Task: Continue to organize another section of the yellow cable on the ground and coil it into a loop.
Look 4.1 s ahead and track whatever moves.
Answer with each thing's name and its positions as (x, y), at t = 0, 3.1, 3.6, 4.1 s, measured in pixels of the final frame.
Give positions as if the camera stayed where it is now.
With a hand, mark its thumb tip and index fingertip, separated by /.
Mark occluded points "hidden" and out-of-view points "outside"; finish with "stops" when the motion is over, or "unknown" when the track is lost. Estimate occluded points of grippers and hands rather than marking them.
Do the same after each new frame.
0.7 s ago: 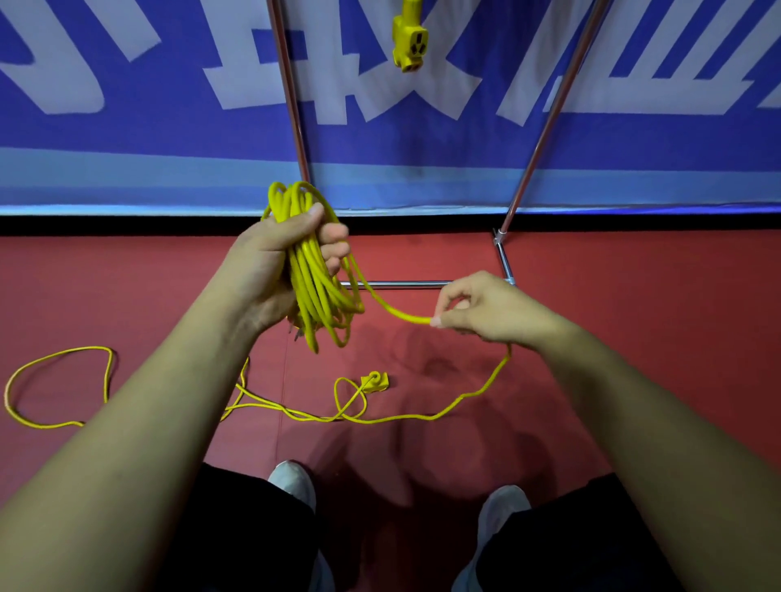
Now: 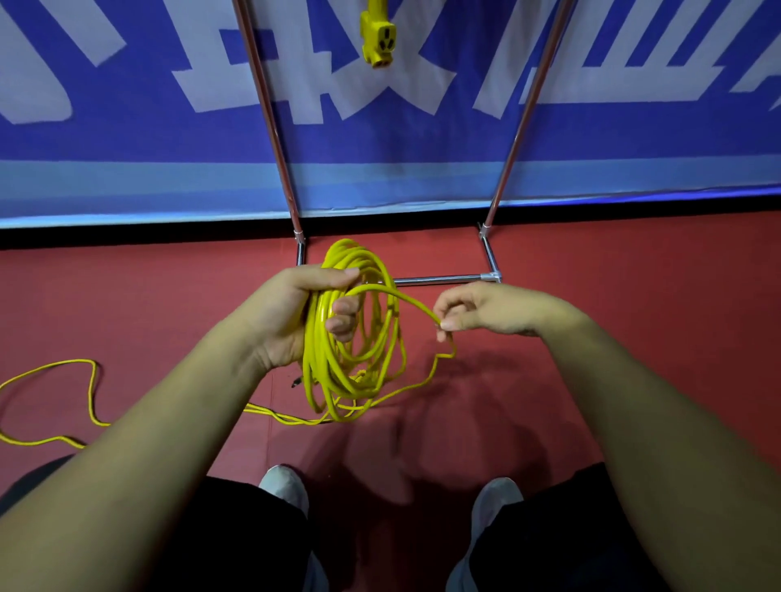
yellow extension cord: (347, 330) (337, 318) (386, 335) (357, 343)
left hand: (359, 274)/(354, 286) (360, 268)/(361, 284) (385, 270)/(379, 294) (367, 275)/(373, 297)
right hand: (442, 327)/(443, 330) (458, 374)/(460, 378) (458, 304)/(464, 306) (408, 282)/(404, 286)

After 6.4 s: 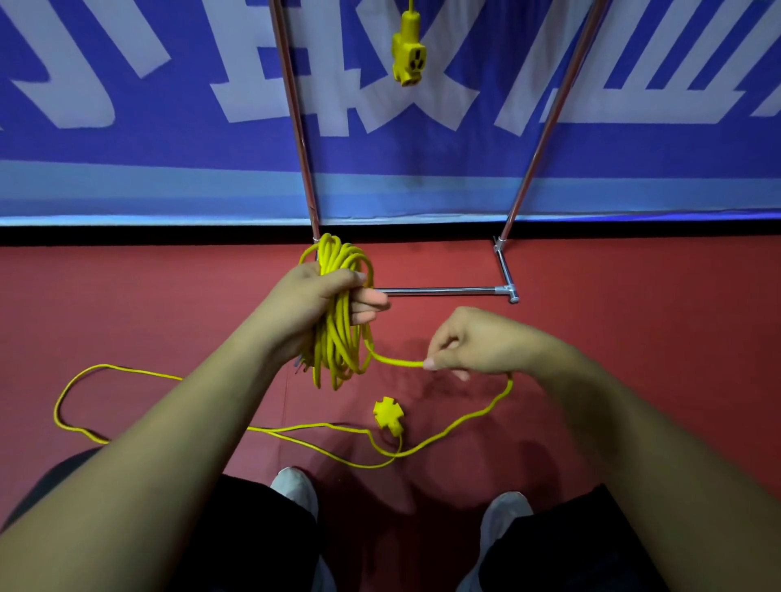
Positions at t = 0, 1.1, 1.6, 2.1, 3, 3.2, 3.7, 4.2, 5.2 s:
yellow extension cord: (338, 312) (377, 344) (354, 322) (367, 344) (387, 341) (377, 301) (378, 278) (360, 283) (370, 291)
left hand: (365, 279)/(370, 285) (400, 287)/(413, 317) (371, 264)/(367, 278) (382, 292)/(378, 302) (390, 298)/(352, 293) (349, 255)/(331, 264) (350, 209)/(343, 222) (340, 205)/(319, 216) (406, 289)/(409, 293)
right hand: (426, 363)/(437, 372) (424, 283)/(421, 289) (469, 288)/(466, 290) (454, 280)/(447, 286) (438, 290)/(432, 287) (462, 315)/(464, 319) (544, 261)/(541, 258) (498, 293)/(495, 317) (424, 384)/(425, 390)

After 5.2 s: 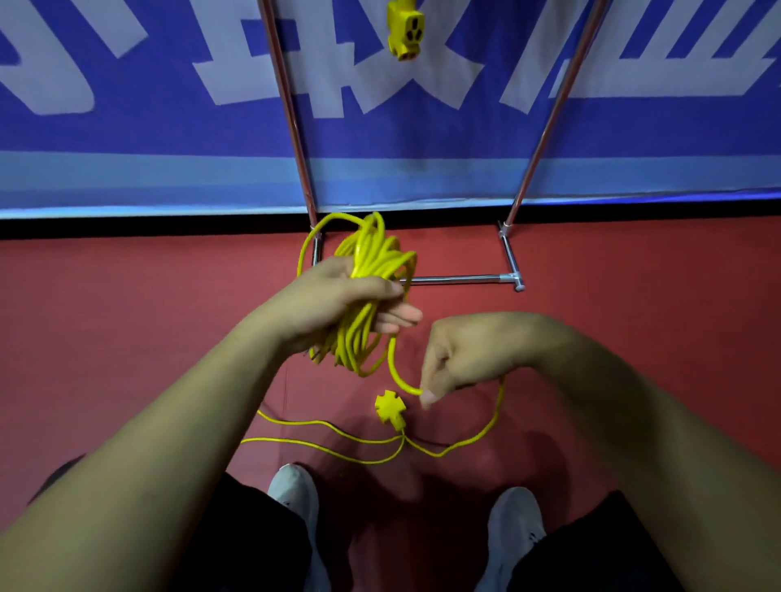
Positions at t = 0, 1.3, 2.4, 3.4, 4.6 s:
yellow extension cord: (364, 293) (357, 319) (376, 327) (327, 256) (370, 315)
left hand: (403, 291)/(406, 295) (392, 280)/(389, 286) (391, 302)/(399, 294) (281, 212)/(297, 198) (402, 310)/(393, 317)
right hand: (424, 393)/(424, 399) (459, 271)/(455, 268) (441, 275)/(436, 269) (462, 326)/(469, 329) (453, 316)/(455, 312)

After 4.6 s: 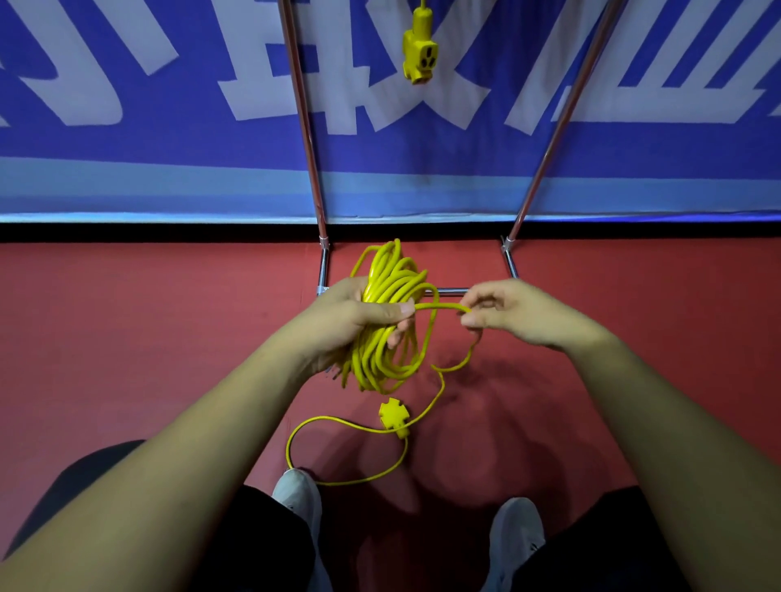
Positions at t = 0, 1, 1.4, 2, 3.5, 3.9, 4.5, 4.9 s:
yellow extension cord: (386, 317) (377, 322) (388, 324) (369, 342) (363, 341) (389, 333) (346, 298) (318, 295)
left hand: (417, 312)/(409, 318) (408, 328)/(409, 321) (409, 335)/(414, 337) (401, 326)/(393, 304) (382, 301)/(398, 259) (394, 283)/(397, 252) (330, 225)/(325, 215) (327, 233)/(327, 222)
right hand: (462, 322)/(463, 317) (431, 303)/(421, 294) (432, 303)/(435, 289) (421, 308)/(426, 302) (450, 265)/(445, 264) (445, 280)/(441, 284) (463, 311)/(465, 330) (440, 319)/(443, 317)

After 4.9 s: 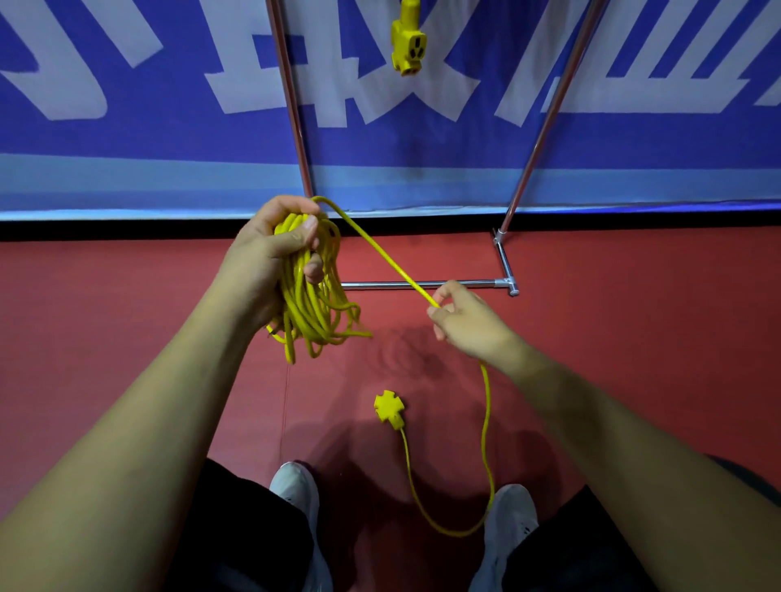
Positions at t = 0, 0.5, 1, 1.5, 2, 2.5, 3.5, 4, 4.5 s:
yellow extension cord: (310, 286) (367, 358) (407, 339) (438, 346) (433, 354) (424, 333) (373, 286) (344, 261) (326, 276)
left hand: (318, 223)/(317, 213) (394, 326)/(415, 279) (384, 299)/(392, 259) (388, 337)/(399, 299) (417, 342)/(433, 301) (397, 324)/(409, 287) (343, 247)/(347, 196) (306, 209)/(291, 188) (346, 223)/(332, 217)
right hand: (432, 309)/(435, 307) (388, 334)/(383, 267) (437, 316)/(435, 298) (450, 306)/(442, 297) (439, 312)/(424, 300) (454, 301)/(451, 293) (457, 274)/(457, 303) (455, 302)/(450, 312) (406, 356)/(401, 357)

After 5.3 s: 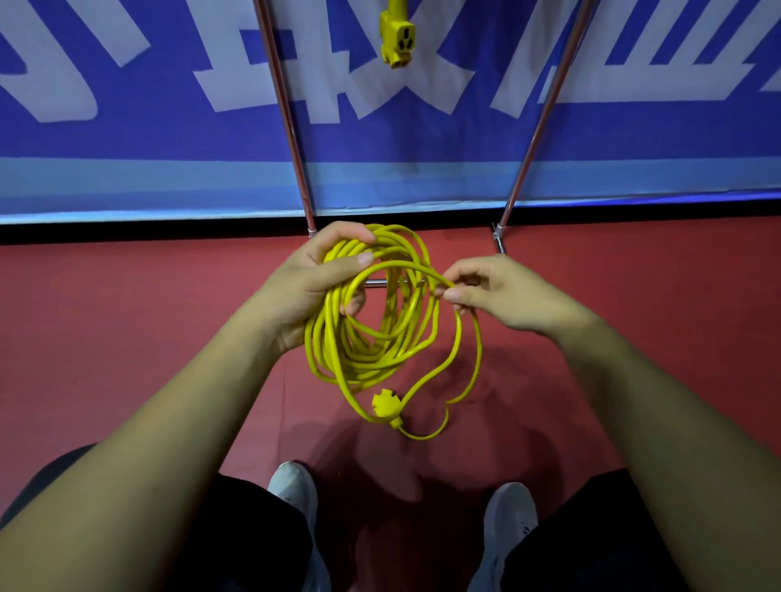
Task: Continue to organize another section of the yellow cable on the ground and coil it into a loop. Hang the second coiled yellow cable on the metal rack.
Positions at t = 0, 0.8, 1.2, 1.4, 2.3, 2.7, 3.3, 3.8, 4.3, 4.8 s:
yellow extension cord: (372, 312) (367, 346) (346, 324) (349, 332) (366, 312) (361, 323) (380, 320) (414, 309) (415, 323) (424, 276)
left hand: (383, 265)/(372, 244) (385, 288)/(399, 261) (350, 268)/(363, 246) (342, 266)/(363, 251) (355, 259)/(359, 224) (354, 291)/(371, 249) (352, 273)/(362, 229) (372, 304)/(371, 238) (402, 306)/(391, 275) (409, 225)/(395, 205)
right hand: (443, 293)/(441, 293) (398, 290)/(414, 289) (454, 272)/(450, 263) (450, 263)/(440, 257) (432, 295)/(434, 287) (401, 288)/(411, 220) (414, 300)/(410, 291) (460, 272)/(462, 272) (435, 287)/(445, 282) (449, 269)/(449, 242)

